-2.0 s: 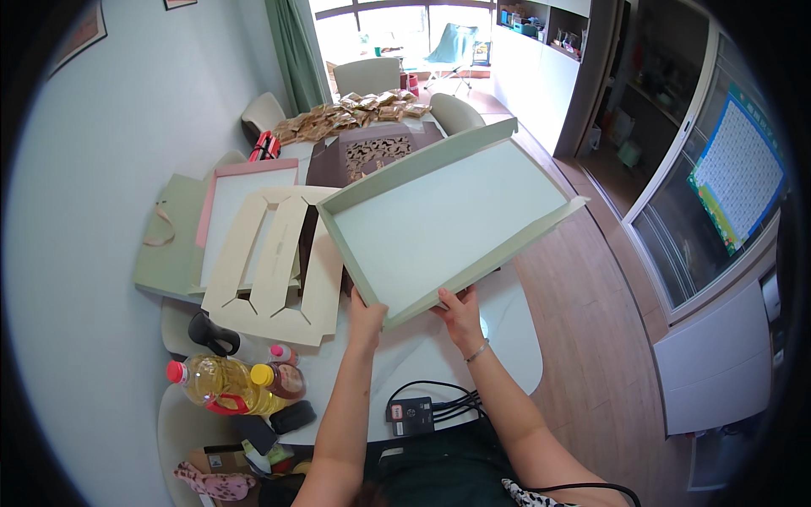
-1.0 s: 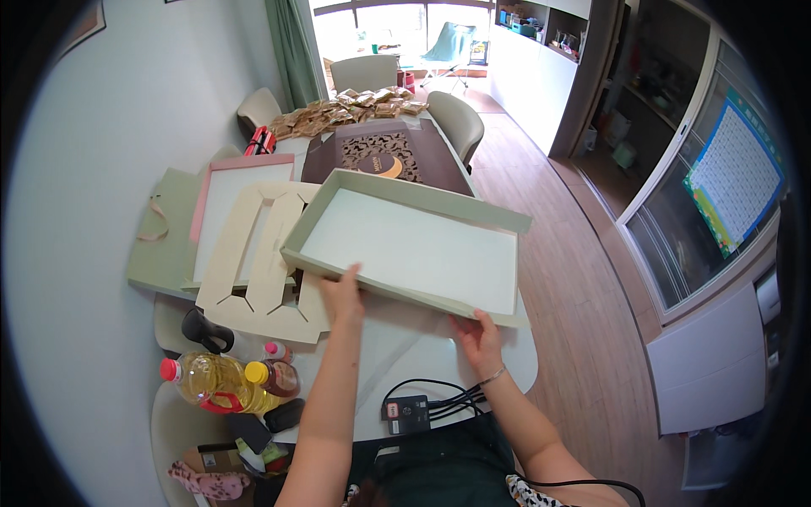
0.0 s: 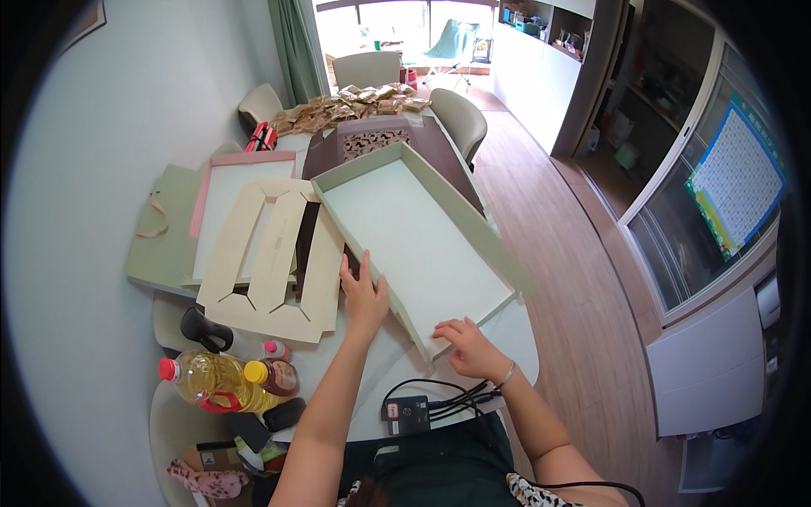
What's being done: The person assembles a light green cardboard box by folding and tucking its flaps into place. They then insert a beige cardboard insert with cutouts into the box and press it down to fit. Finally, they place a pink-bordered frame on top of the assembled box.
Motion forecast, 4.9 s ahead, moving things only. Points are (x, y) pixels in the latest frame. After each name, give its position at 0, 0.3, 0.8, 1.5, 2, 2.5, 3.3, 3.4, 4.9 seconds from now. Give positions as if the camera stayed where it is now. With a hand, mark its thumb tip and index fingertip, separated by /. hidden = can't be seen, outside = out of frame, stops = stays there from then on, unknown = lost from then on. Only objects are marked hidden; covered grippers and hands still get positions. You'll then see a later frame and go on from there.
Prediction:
light green cardboard box: (416, 247) (417, 247) (431, 248) (435, 248) (435, 250) (433, 250) (432, 238) (432, 239) (422, 231)
left hand: (376, 284)/(364, 254) (387, 319)/(401, 304) (378, 316)/(387, 298) (382, 317)/(393, 305) (386, 341)/(392, 332) (387, 342)/(398, 338) (426, 304)/(426, 287) (428, 305)/(429, 288) (409, 295)/(414, 293)
right hand: (455, 348)/(442, 338) (465, 344)/(461, 339) (408, 360)/(421, 339) (397, 348)/(399, 335) (401, 351)/(399, 347) (416, 362)/(411, 353) (508, 308)/(515, 295) (507, 311)/(515, 298) (459, 285)/(449, 283)

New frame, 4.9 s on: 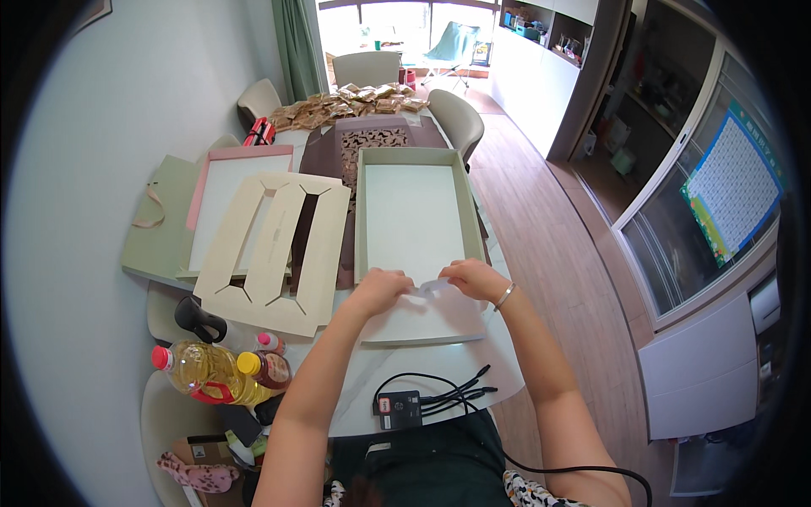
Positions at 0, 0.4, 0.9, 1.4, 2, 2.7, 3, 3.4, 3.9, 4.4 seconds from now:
left hand: (403, 291)/(408, 289) (396, 283)/(401, 280) (414, 346)/(415, 334) (405, 327)/(418, 314) (352, 286)/(364, 269) (360, 283)/(364, 268) (367, 303)/(369, 291) (363, 307)/(369, 295) (368, 311)/(371, 290) (364, 296)/(357, 283)
right hand: (452, 282)/(443, 280) (453, 285)/(444, 279) (450, 290)/(439, 268) (467, 287)/(452, 268) (485, 287)/(477, 271) (494, 286)/(494, 271) (490, 294)/(491, 282) (487, 291)/(487, 283) (489, 289)/(489, 282) (480, 307)/(475, 288)

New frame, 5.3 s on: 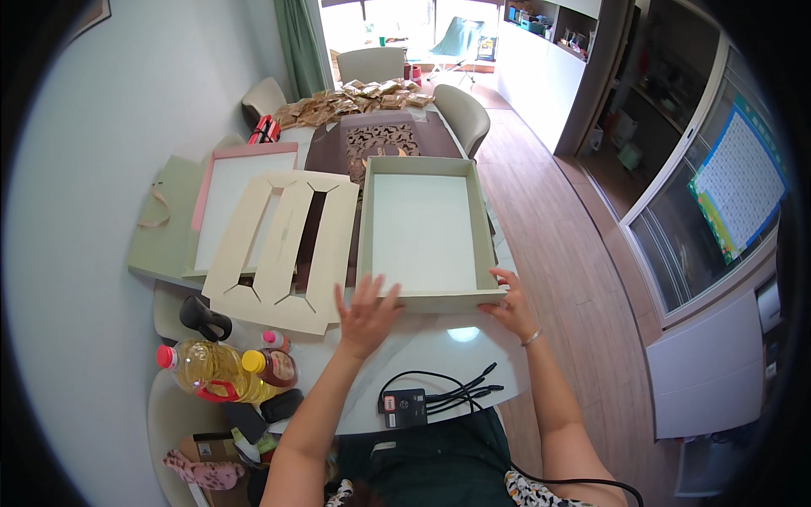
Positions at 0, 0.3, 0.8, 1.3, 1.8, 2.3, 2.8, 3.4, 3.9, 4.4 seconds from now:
light green cardboard box: (424, 233) (424, 231) (432, 227) (424, 259) (421, 243) (422, 252) (434, 250) (427, 256) stops
left hand: (397, 306)/(389, 284) (415, 295)/(410, 269) (424, 307)/(406, 283) (407, 352)/(405, 329) (415, 342)/(411, 326) (434, 343)/(431, 332) (448, 338)/(449, 335) (445, 335)/(464, 324) (434, 339)/(443, 335) (449, 340)/(453, 338)
right hand: (480, 309)/(482, 295) (479, 310)/(482, 295) (479, 312)/(484, 296) (483, 348)/(481, 341) (486, 326)/(481, 292) (478, 329)/(484, 329) (503, 321)/(505, 321) (489, 329)/(490, 331) (467, 325)/(477, 319) (471, 330)/(477, 327)

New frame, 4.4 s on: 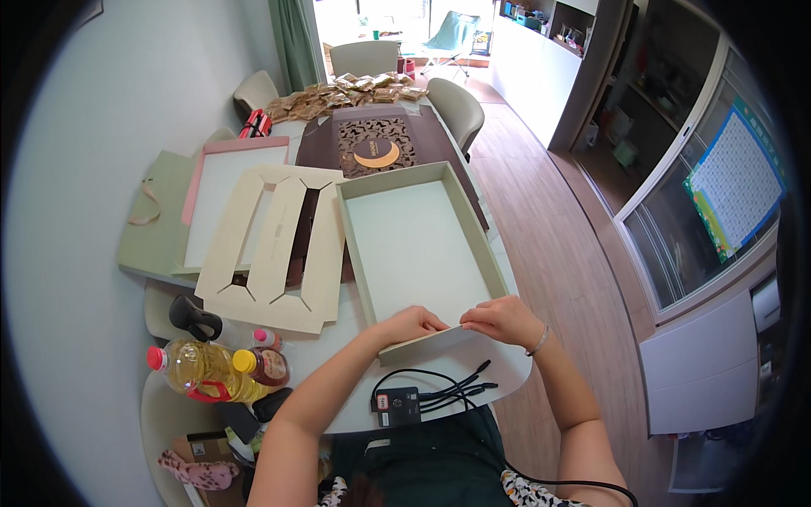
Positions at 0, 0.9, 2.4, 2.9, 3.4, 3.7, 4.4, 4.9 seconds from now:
left hand: (443, 337)/(447, 335) (429, 354)/(435, 334) (402, 337)/(385, 322) (376, 322)/(374, 322) (376, 321)/(377, 324) (382, 327)/(383, 328) (401, 338)/(394, 332) (327, 332)/(302, 331)
right hand: (466, 327)/(471, 324) (452, 315)/(457, 317) (454, 334)/(463, 324) (471, 328)/(475, 319) (482, 311)/(481, 315) (445, 322)/(445, 318) (447, 326)/(448, 322) (437, 336)/(448, 328)

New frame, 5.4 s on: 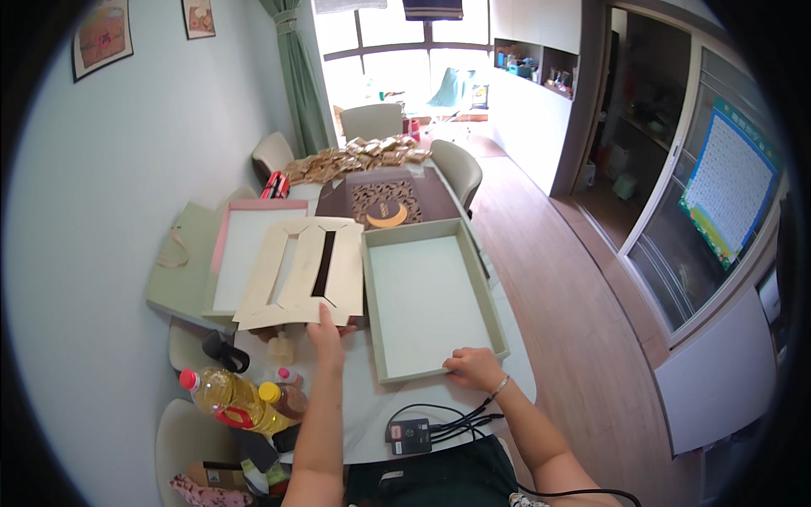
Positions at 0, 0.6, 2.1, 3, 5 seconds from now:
light green cardboard box: (427, 299) (411, 308) stops
beige cardboard insert with cutouts: (303, 270) (360, 255) (416, 286) (415, 285) (392, 291)
left hand: (324, 303)/(332, 306) (368, 291)/(370, 267) (410, 352)/(402, 335) (402, 364)/(404, 354) (407, 347)/(410, 336)
right hand: (452, 374)/(451, 370) (421, 377)/(418, 366) (486, 334)/(491, 315) (405, 365)/(402, 339) (431, 356)/(433, 333)

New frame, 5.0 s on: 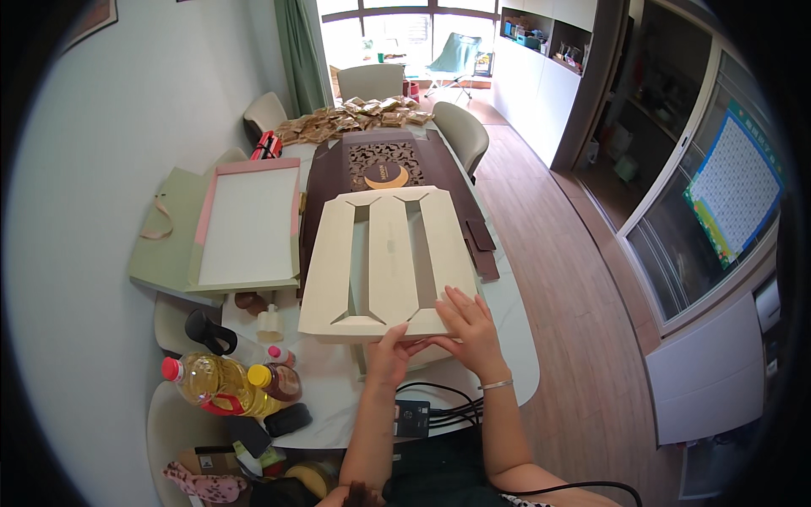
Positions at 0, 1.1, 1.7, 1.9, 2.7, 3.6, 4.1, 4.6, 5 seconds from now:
beige cardboard insert with cutouts: (390, 261) (391, 264) (413, 220) (396, 215) (442, 225) (456, 255) (439, 253) (396, 260) (391, 249)
left hand: (405, 324)/(409, 312) (432, 331)/(432, 317) (419, 320)/(427, 315) (411, 315)/(417, 307) (418, 317)/(402, 301) (370, 314)/(363, 304) (341, 309)/(342, 299) (385, 300)/(385, 290) (409, 305)/(414, 299)
right hand: (432, 335)/(435, 310) (460, 310)/(458, 299) (473, 313)/(478, 296) (471, 317)/(476, 299) (475, 300)/(457, 288) (484, 300)/(464, 291) (516, 302)/(498, 294) (465, 312)/(457, 303) (467, 310)/(463, 302)

